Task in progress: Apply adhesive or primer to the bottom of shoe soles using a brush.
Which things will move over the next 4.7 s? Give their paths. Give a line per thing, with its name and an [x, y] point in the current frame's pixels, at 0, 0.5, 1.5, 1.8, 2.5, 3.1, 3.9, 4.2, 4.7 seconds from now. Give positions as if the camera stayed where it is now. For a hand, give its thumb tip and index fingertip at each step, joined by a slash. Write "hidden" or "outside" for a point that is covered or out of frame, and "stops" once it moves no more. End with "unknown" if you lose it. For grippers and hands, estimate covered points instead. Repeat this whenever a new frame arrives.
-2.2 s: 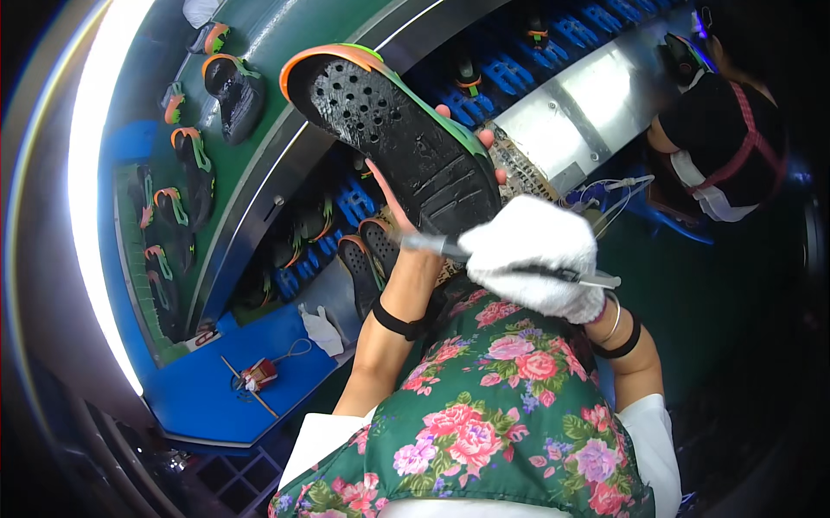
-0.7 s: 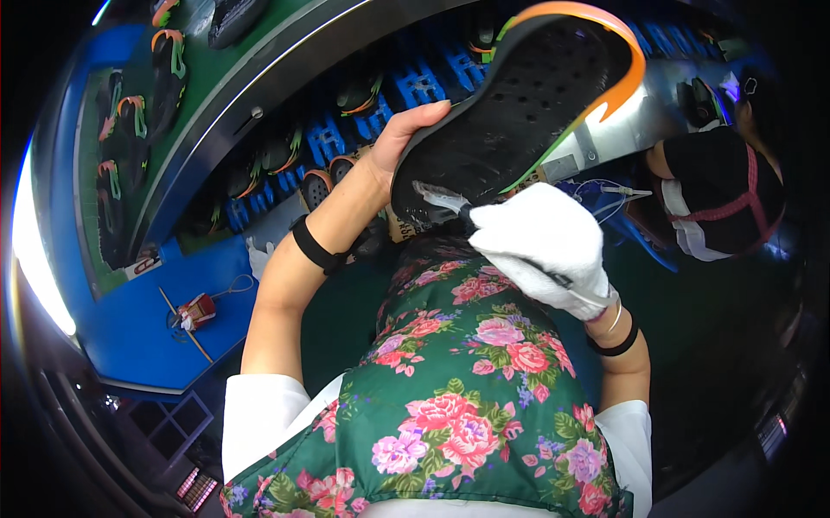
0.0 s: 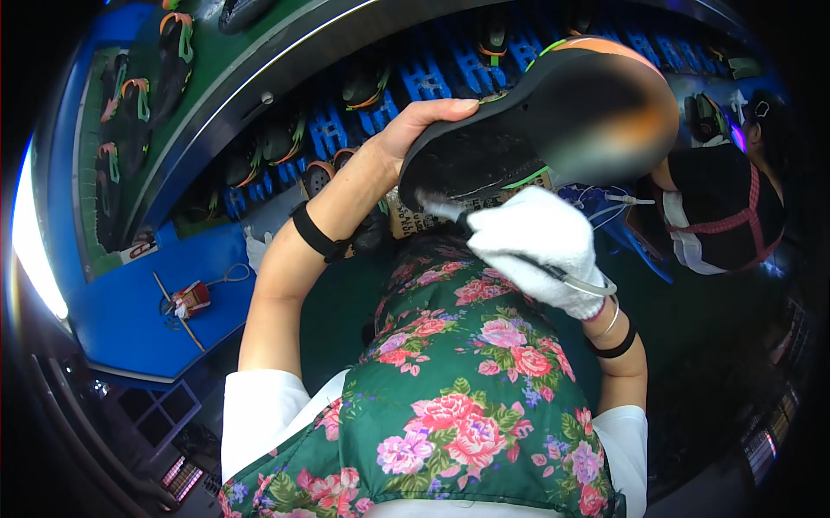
glue brush with feed tube: [508, 246] [558, 171] [536, 178] [611, 183] [621, 179] [635, 174] [601, 130] [605, 134] [590, 141]
black sole with orange and green trim: [519, 136] [500, 120] [476, 49] [427, 34] outside outside outside stops
left hand: [463, 97]/[505, 116] [452, 96]/[511, 114] [422, 41]/[502, 57] [378, 40]/[468, 35] outside outside unknown
right hand: [488, 261]/[484, 245] [546, 180]/[547, 157] [520, 189]/[516, 170] [621, 193]/[627, 184] [621, 182]/[624, 171] [630, 171]/[631, 165] [599, 128]/[597, 122] [600, 128]/[597, 123] [579, 132]/[576, 125]

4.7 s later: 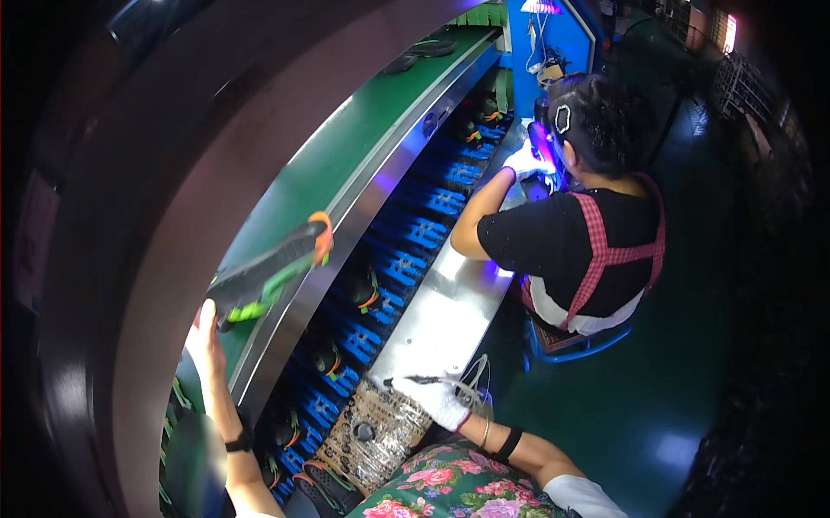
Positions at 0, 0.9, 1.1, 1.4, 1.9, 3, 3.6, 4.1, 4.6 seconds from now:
glue brush with feed tube: [412, 381] [343, 443] [339, 444] [319, 448] [317, 464] [322, 462] [341, 479] [342, 487] [343, 479]
black sole with orange and green trim: [266, 275] [359, 464] [343, 454] [333, 447] [336, 445] [334, 429] [307, 435] [291, 433] [281, 430]
left hand: [206, 298]/[201, 289] [306, 451]/[365, 440] [299, 445]/[352, 437] [285, 448]/[324, 416] [302, 451]/[330, 425] [302, 444]/[327, 415] [276, 441]/[327, 422] [256, 446]/[310, 425] [248, 446]/[298, 415]
right hand: [397, 386]/[395, 381] [342, 453]/[334, 437] [339, 455]/[331, 441] [318, 453]/[310, 449] [329, 470]/[304, 454] [328, 474]/[312, 466] [342, 485]/[326, 479] [348, 491]/[333, 489] [348, 488]/[332, 481]

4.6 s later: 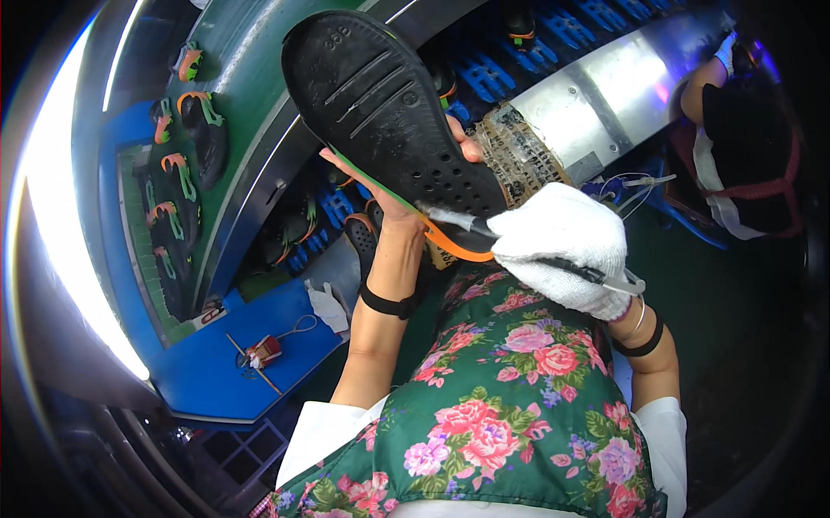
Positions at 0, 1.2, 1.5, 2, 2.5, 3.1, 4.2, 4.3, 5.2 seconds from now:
glue brush with feed tube: [516, 243] [521, 266] [516, 273] [538, 255] [539, 247] [540, 240] [526, 254] [536, 223] [560, 215]
black sole with orange and green trim: [393, 133] [394, 118] [406, 117] [408, 120] [404, 111] [431, 104] [491, 147] [486, 145] [485, 157]
left hand: [316, 160]/[438, 112] [298, 161]/[438, 103] [307, 152]/[450, 99] [313, 150]/[454, 95] [299, 148]/[457, 91] [316, 111]/[466, 54] [418, 94]/[511, 117] [426, 108]/[505, 119] [414, 172]/[474, 149]
right hand: [508, 262]/[499, 243] [512, 278]/[510, 271] [512, 285]/[506, 278] [528, 265]/[531, 258] [528, 257]/[532, 252] [529, 248]/[530, 235] [521, 270]/[514, 261] [535, 237]/[534, 224] [547, 221]/[550, 213]

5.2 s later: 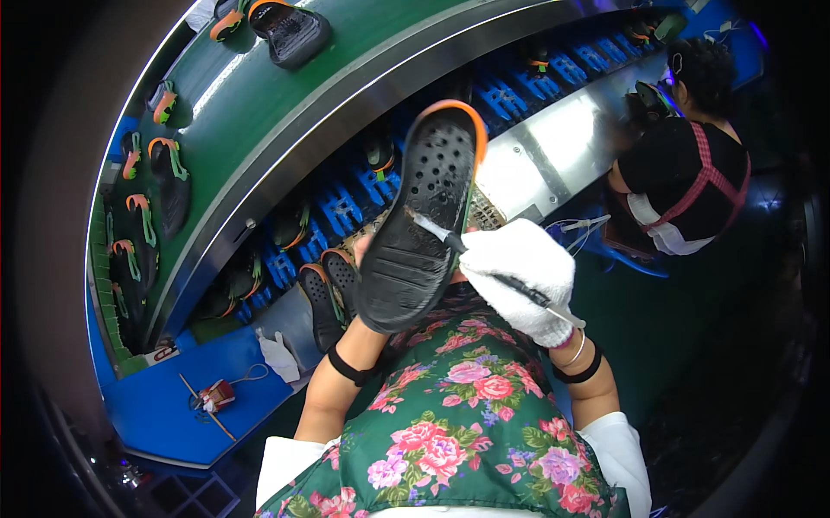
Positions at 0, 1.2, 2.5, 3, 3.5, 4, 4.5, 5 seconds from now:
glue brush with feed tube: [482, 263] [431, 254] [433, 289] [465, 257] [442, 300] [461, 294] [465, 282] [469, 256]
black sole with orange and green trim: [421, 218] [423, 213] [367, 174] [367, 171] [383, 163] [428, 177] [456, 183] [439, 159]
left hand: [359, 231]/[411, 210] [378, 227]/[451, 209] [324, 186]/[416, 146] [322, 178]/[411, 139] [320, 174]/[412, 139] [368, 171]/[436, 165] [394, 176]/[433, 179] [382, 153]/[446, 159]
right hand: [473, 269]/[474, 262] [437, 268]/[424, 248] [433, 300]/[424, 292] [451, 279]/[448, 271] [443, 311]/[433, 304] [458, 311]/[457, 302] [466, 307]/[452, 298] [456, 279]/[453, 264]

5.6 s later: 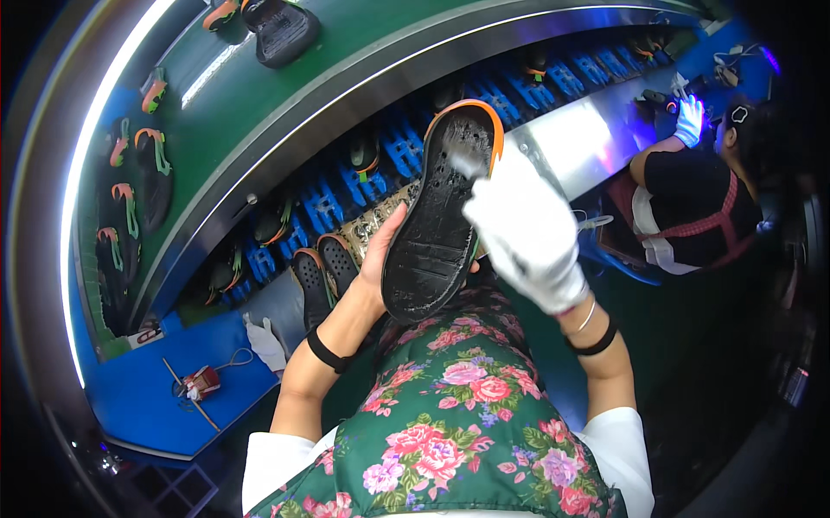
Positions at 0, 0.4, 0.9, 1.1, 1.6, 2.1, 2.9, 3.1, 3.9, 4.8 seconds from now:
glue brush with feed tube: [499, 220] [468, 275] [460, 305] [458, 288] [539, 267] [536, 240] [560, 201] [552, 189] [554, 181] [505, 172]
black sole with orange and green trim: [441, 214] [441, 170] [435, 153] [408, 145] [336, 145] outside outside stops
black sole with orange and green trim: hidden hidden hidden hidden hidden hidden hidden hidden outside [354, 219]
left hand: [390, 202]/[451, 205] [386, 153]/[457, 159] [369, 147]/[443, 152] [350, 139]/[432, 138] [291, 155]/[369, 137] outside outside outside outside [311, 120]/[323, 124]
right hand: [490, 226]/[477, 210] [462, 288]/[456, 284] [451, 309]/[451, 302] [453, 295]/[454, 284] [544, 276]/[551, 261] [537, 243]/[540, 233] [552, 203]/[555, 193] [546, 189]/[547, 178] [551, 182]/[546, 172] [504, 182]/[497, 162]

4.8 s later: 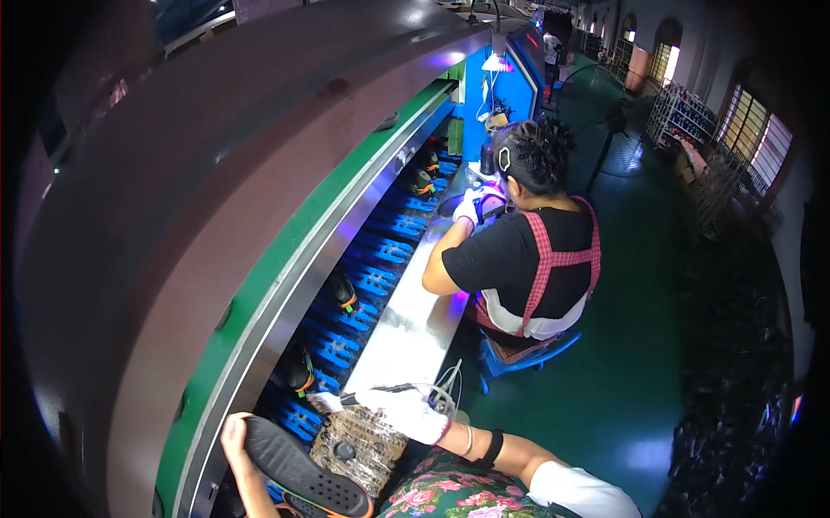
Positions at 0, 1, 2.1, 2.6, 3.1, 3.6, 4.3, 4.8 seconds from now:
glue brush with feed tube: [366, 395] [300, 464] [290, 510] [292, 497] [303, 517] [307, 499] [320, 511] [330, 513]
black sole with orange and green trim: [303, 469] [304, 473] [311, 482] [305, 482] [285, 481] [269, 479] [257, 472] [249, 471]
left hand: [241, 417]/[250, 416] [262, 474]/[307, 452] [280, 501]/[305, 468] [279, 496]/[299, 464] [260, 498]/[303, 461] [237, 490]/[290, 465] [220, 487]/[276, 457] [210, 491]/[268, 460]
right hand: [368, 401]/[358, 392] [302, 474]/[294, 460] outside/[284, 514] [307, 513]/[287, 507] outside/[290, 514] [323, 512]/[302, 511] outside/[316, 517] outside/[324, 517]

